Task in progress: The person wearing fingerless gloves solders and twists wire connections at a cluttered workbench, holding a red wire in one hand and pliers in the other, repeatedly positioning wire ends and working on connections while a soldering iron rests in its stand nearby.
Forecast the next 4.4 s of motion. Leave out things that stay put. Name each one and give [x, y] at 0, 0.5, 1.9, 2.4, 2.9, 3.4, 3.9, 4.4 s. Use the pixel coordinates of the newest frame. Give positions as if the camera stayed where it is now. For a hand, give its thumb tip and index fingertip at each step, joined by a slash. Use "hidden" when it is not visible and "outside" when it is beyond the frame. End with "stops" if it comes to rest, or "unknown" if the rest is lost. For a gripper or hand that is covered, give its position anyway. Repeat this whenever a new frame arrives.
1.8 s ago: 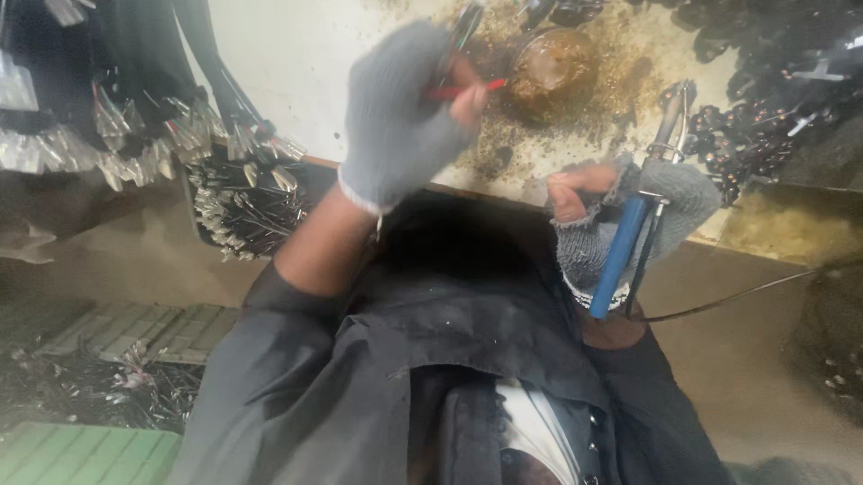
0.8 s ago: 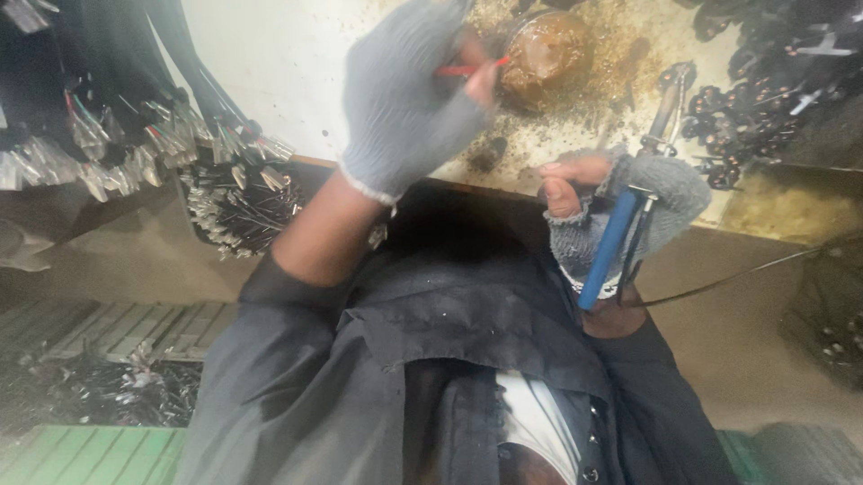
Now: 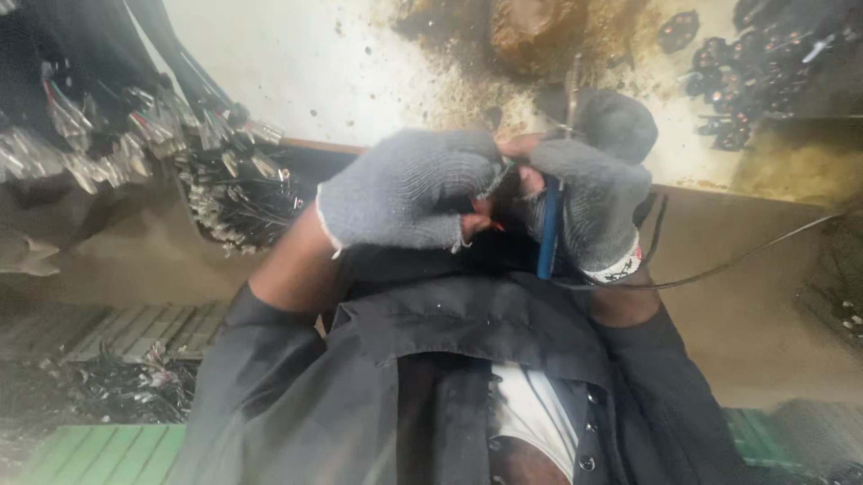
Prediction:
blue-handled soldering iron: [557, 175] [571, 172] [558, 238] [574, 231] [559, 233] [558, 229] [640, 179] [594, 161]
cable with red and green wires: [483, 216] [496, 148] [500, 148] [499, 148] [498, 151] [498, 150] [500, 150] [505, 150]
round black connector disc: [510, 168] [506, 134] stops
left hand: [488, 231]/[484, 204] [497, 147]/[478, 143] [492, 163]/[493, 138] [492, 156]/[495, 133] [496, 166]/[494, 139] [496, 163]/[494, 135] [499, 145]/[488, 133] [492, 151]/[483, 137]
right hand: [521, 160]/[516, 141] [514, 150]/[528, 137] [527, 224]/[544, 208] [533, 237]/[548, 219] [532, 224]/[546, 208] [533, 220]/[546, 206] [595, 179]/[601, 153] [528, 160]/[532, 153]

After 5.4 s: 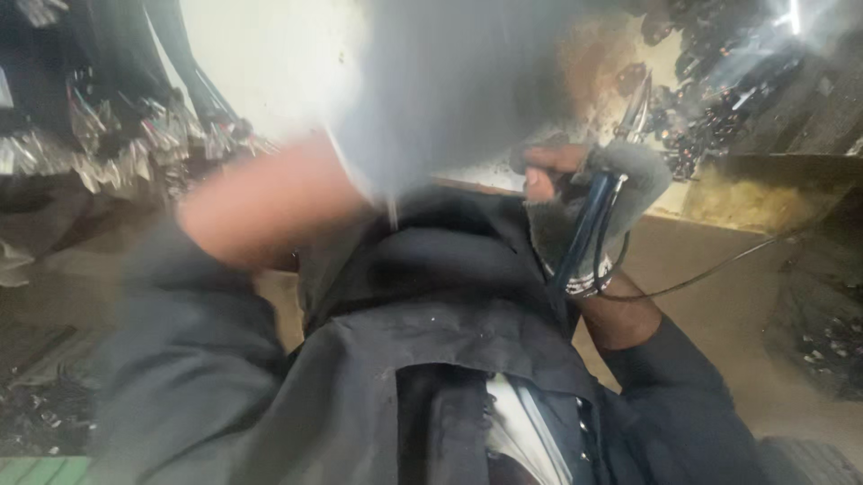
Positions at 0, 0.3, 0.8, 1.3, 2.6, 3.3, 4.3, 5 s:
blue-handled soldering iron: [603, 182] [592, 180] [715, 104] [606, 187] [581, 180] [579, 192] [597, 185] [595, 180]
round black connector disc: [632, 79] [632, 79] [632, 80] hidden hidden [507, 156] stops
right hand: [528, 172]/[533, 160] [523, 178]/[519, 168] [628, 80]/[699, 65] [536, 164]/[548, 154] [510, 172]/[518, 166] [503, 169]/[525, 151] [511, 197]/[520, 190] [507, 183]/[521, 178]

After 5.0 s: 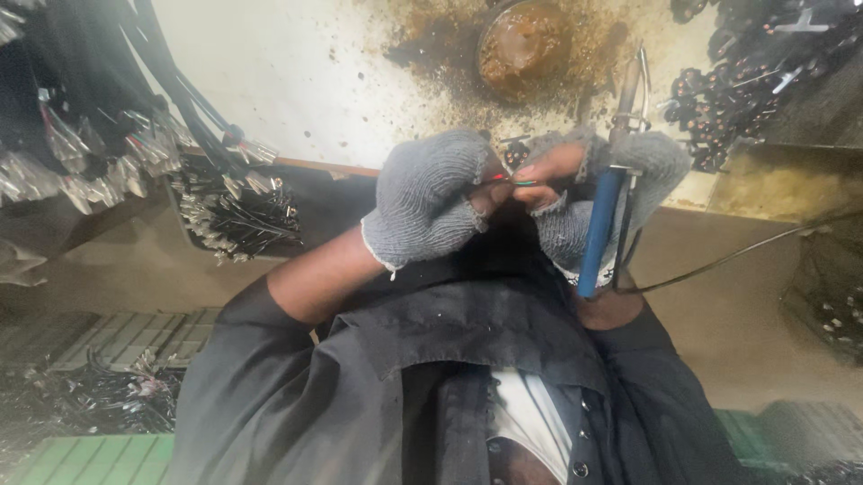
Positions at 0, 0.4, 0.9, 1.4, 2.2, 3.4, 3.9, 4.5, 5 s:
blue-handled soldering iron: [612, 172] [620, 179] [617, 181] [614, 181] [583, 175] [571, 214] [568, 238] [556, 235] [555, 238]
cable with red and green wires: [504, 179] [500, 179] [501, 178] [490, 184] [457, 101] [493, 168] [500, 168] stops
left hand: [503, 193]/[491, 179] [499, 190]/[488, 174] [505, 195]/[489, 168] [494, 193]/[485, 172] [480, 101]/[457, 100] [485, 185]/[481, 161] [486, 177]/[485, 156] [491, 178]/[485, 159] [494, 183]/[490, 157]
right hand: [516, 177]/[532, 172] [523, 184]/[536, 179] [525, 194]/[538, 180] [516, 191]/[544, 180] [509, 173]/[535, 157] [532, 230]/[560, 186] [538, 229]/[550, 208] [529, 227]/[539, 209] [535, 229]/[542, 215]

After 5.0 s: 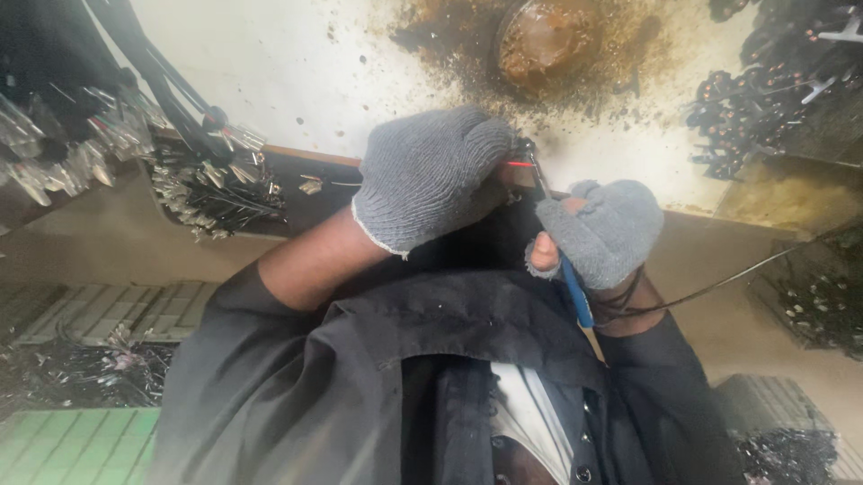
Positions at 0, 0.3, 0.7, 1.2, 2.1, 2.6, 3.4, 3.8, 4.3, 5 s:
blue-handled soldering iron: [558, 237] [556, 235] [583, 234] [627, 178] [611, 171] [621, 192] [618, 201] [648, 184] [643, 184] [642, 195]
cable with red and green wires: [512, 163] [513, 160] [515, 159] [517, 157] [515, 170] [515, 180] [504, 190] [454, 34] [461, 32] [465, 165]
round black connector disc: [523, 148] [523, 147] [525, 146] [523, 146] [531, 140] [526, 124] [515, 117] hidden hidden [512, 91]
left hand: [500, 178]/[498, 151] [499, 179]/[498, 149] [498, 172]/[499, 149] [504, 161]/[495, 149] [496, 192]/[501, 158] [501, 183]/[495, 170] [508, 199]/[488, 184] [463, 55]/[451, 45] [489, 40]/[476, 34] [488, 179]/[459, 171]
right hand: [538, 227]/[546, 212] [534, 223]/[540, 213] [548, 220]/[564, 198] [543, 172]/[557, 156] [533, 171]/[538, 167] [542, 174]/[551, 176] [523, 198]/[534, 193] [565, 151]/[577, 154] [555, 153]/[568, 152] [551, 163]/[567, 144]

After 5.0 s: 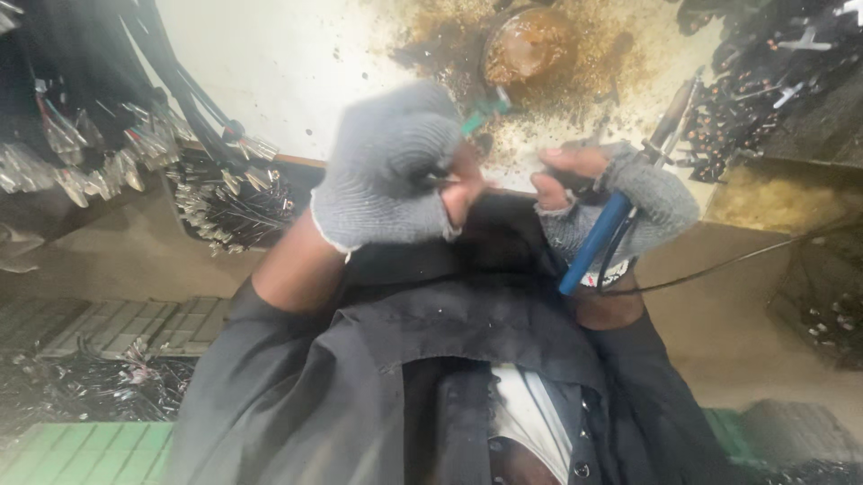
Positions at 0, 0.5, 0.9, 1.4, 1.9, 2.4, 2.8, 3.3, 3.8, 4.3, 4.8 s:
blue-handled soldering iron: [624, 195] [573, 205] [557, 195] [552, 197] [547, 242] [535, 240] [534, 242] [538, 244] [578, 217] [768, 157] [637, 195]
cable with red and green wires: [456, 168] [485, 242] [488, 166] stops
round black connector disc: [496, 100] [492, 134] [489, 153] [487, 150] [494, 151] stops
left hand: [477, 181]/[451, 174] [489, 244]/[486, 222] [477, 179]/[467, 168] [482, 173]/[471, 154] [483, 180]/[477, 157] [484, 189]/[476, 164] [485, 186]/[476, 163] [490, 181]/[479, 163] [481, 178]/[474, 161] [482, 168]/[473, 161] [482, 167]/[476, 157]
right hand: [538, 167]/[553, 149] [515, 191]/[518, 173] [502, 172]/[514, 154] [504, 186]/[513, 152] [516, 234]/[527, 218] [511, 232]/[522, 216] [516, 238]/[518, 224] [509, 243]/[524, 218] [563, 213]/[574, 197] [791, 172]/[789, 177] [581, 159]/[627, 155]

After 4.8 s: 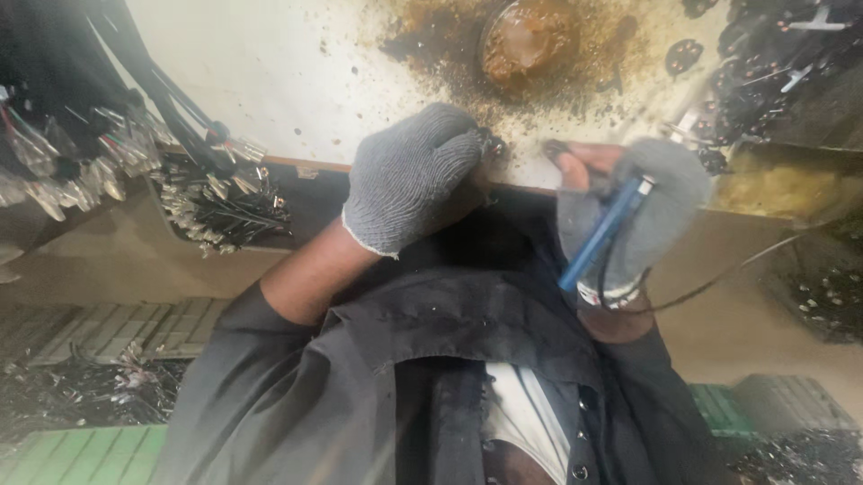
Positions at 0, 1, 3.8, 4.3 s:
blue-handled soldering iron: [641, 186] [566, 183] [598, 189] [590, 183]
round black connector disc: [556, 150] [533, 129] [530, 136] [530, 136]
right hand: [582, 151]/[629, 145] [523, 160]/[529, 160] [541, 158]/[559, 145] [544, 150]/[551, 136]

